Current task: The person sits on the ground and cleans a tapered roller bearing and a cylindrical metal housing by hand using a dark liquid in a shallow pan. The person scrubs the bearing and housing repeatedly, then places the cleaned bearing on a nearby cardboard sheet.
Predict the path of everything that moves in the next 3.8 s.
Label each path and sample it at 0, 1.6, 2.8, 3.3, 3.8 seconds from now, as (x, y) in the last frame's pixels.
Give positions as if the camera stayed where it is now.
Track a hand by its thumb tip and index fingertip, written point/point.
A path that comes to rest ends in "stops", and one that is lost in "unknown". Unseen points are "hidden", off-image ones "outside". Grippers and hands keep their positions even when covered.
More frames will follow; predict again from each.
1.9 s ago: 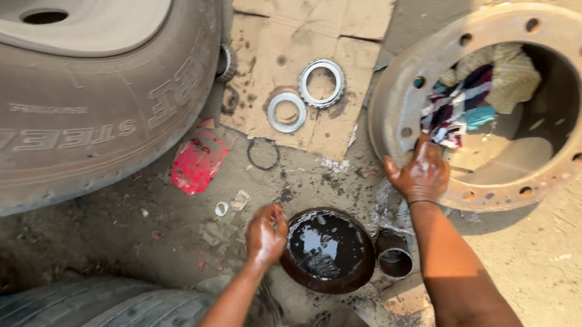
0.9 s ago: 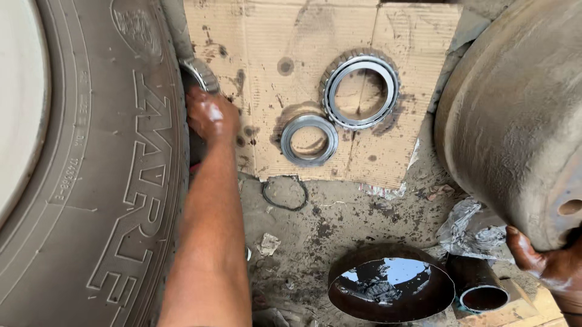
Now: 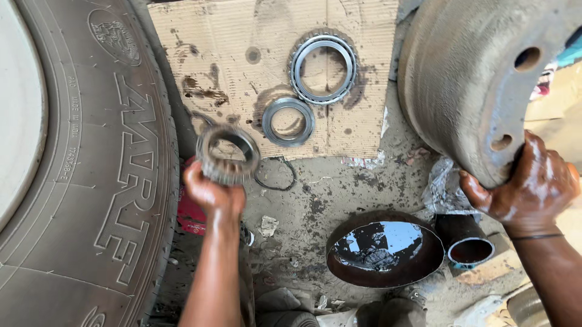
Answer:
small tapered roller bearing: (228, 154) (398, 218) (436, 256) (437, 250) (427, 233)
left hand: (194, 164)/(210, 163) (358, 232)/(360, 219) (425, 261)/(402, 265) (374, 218)/(382, 234) (386, 222)/(390, 235)

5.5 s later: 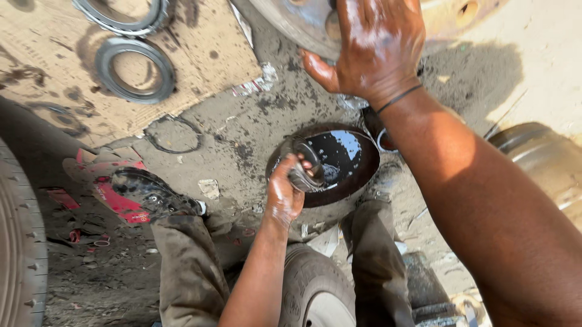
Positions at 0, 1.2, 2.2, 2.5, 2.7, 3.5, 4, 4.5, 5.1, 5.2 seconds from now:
small tapered roller bearing: (304, 166) (64, 32) outside stops
shallow round metal pan: (325, 165) (325, 165) (325, 165) (325, 165) (325, 165) (325, 165) (325, 165) (443, 242) (353, 265) (337, 243)
left hand: (290, 155)/(299, 157) (137, 52)/(115, 59) (280, 39)/(255, 47) (275, 19)/(242, 41) (260, 22)/(232, 48) (283, 20)/(233, 56) (287, 86)/(253, 72) (368, 250)/(349, 230) outside/(313, 322) (314, 302)/(302, 280)
right hand: (319, 58)/outside (316, 60)/outside (309, 76)/(333, 9) (320, 71)/(326, 20) (320, 79)/(325, 28) (391, 112)/(411, 83) (426, 90)/(450, 56) (536, 312)/outside (383, 268)/(376, 242) (376, 244)/(369, 216)

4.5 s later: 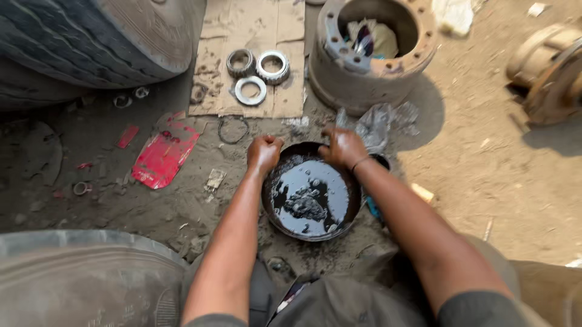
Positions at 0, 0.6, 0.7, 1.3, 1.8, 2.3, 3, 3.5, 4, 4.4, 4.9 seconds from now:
shallow round metal pan: (311, 192) (268, 220) (264, 214) (274, 210) stops
dark cylindrical metal housing: (379, 164) (379, 164) (379, 164) (323, 172) (335, 178) (336, 159) (237, 199) (218, 215) (241, 210) (229, 219) (221, 223)
left hand: (279, 156)/(275, 165) (248, 173)/(246, 177) (250, 177)/(247, 179) (284, 200)/(283, 206) (288, 203)/(285, 208) (288, 190)/(284, 193) (221, 170)/(239, 169) (190, 183)/(213, 173) (219, 185)/(234, 182) (213, 180)/(230, 178) (209, 184)/(224, 181)
right hand: (319, 155)/(322, 137) (283, 195)/(283, 182) (284, 197)/(285, 187) (313, 182)/(324, 183) (327, 178)/(334, 182) (350, 149)/(347, 148) (258, 184)/(255, 185) (282, 180)/(279, 175) (275, 181)/(283, 184) (260, 182)/(253, 175) (257, 183)/(243, 189)

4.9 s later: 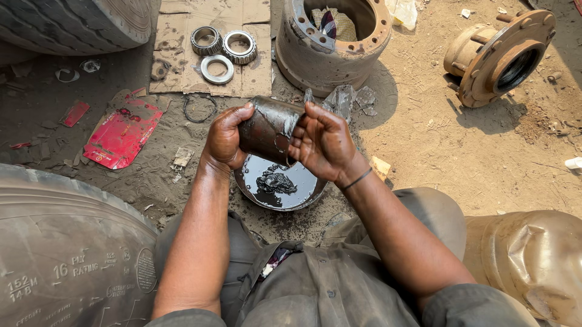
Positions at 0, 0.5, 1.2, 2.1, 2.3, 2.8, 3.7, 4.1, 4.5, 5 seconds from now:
dark cylindrical metal housing: (271, 130) (278, 124) (257, 123) (253, 126) (255, 128) (268, 136) (298, 135) (297, 136) (270, 118) (288, 124)
left hand: (247, 104)/(261, 106) (254, 97)/(271, 100) (233, 98)/(246, 100) (233, 104)/(243, 109) (237, 106)/(247, 112) (249, 112)/(256, 113) (249, 101)/(259, 112) (282, 127)/(286, 135) (270, 123)/(247, 113) (295, 140)/(257, 105)
right hand: (305, 105)/(284, 114) (285, 142)/(280, 128) (304, 144)/(304, 139) (303, 136)/(300, 139) (300, 142)/(301, 142) (301, 135)/(297, 141) (330, 122)/(315, 120) (320, 126)/(309, 129) (304, 141)/(291, 152) (291, 146)/(290, 154)

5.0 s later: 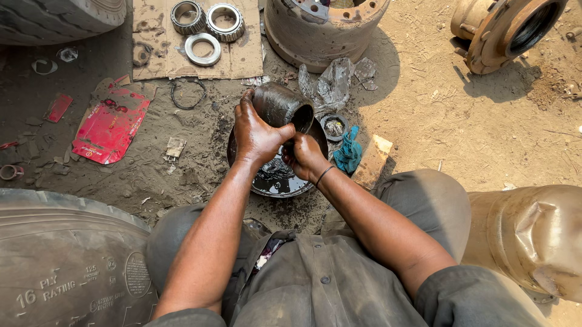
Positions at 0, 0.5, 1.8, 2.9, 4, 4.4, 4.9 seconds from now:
dark cylindrical metal housing: (282, 110) (282, 120) (253, 121) (254, 126) (262, 140) (275, 128) (273, 122)
left hand: (291, 127)/(248, 91) (289, 132)/(249, 105) (262, 124)/(222, 109) (266, 129)/(222, 103) (280, 144)/(239, 106) (289, 145)/(250, 104) (284, 137)/(247, 98)
right hand: (288, 132)/(287, 140) (295, 126)/(294, 127) (305, 118)/(319, 137) (302, 121)/(306, 132) (281, 137)/(277, 129) (287, 141)/(294, 141) (278, 151)/(276, 161)

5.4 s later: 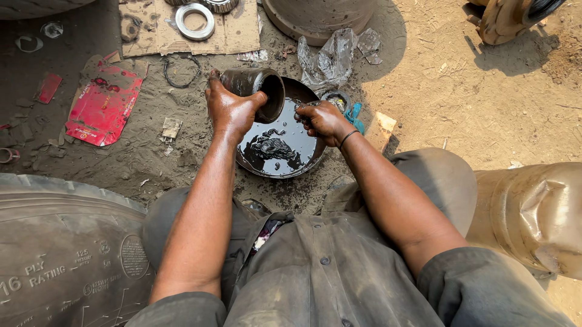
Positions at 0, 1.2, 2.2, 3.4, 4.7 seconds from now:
dark cylindrical metal housing: (254, 92) (248, 99) (246, 103) (244, 100) (246, 120)
left hand: (263, 98)/(210, 74) (261, 103)/(208, 86) (258, 106)/(209, 87) (257, 103)/(211, 86) (264, 123)/(205, 95)
right hand: (294, 110)/(298, 119) (295, 104)/(293, 116) (300, 107)/(298, 111) (301, 96)/(304, 100) (416, 35)/(412, 40)

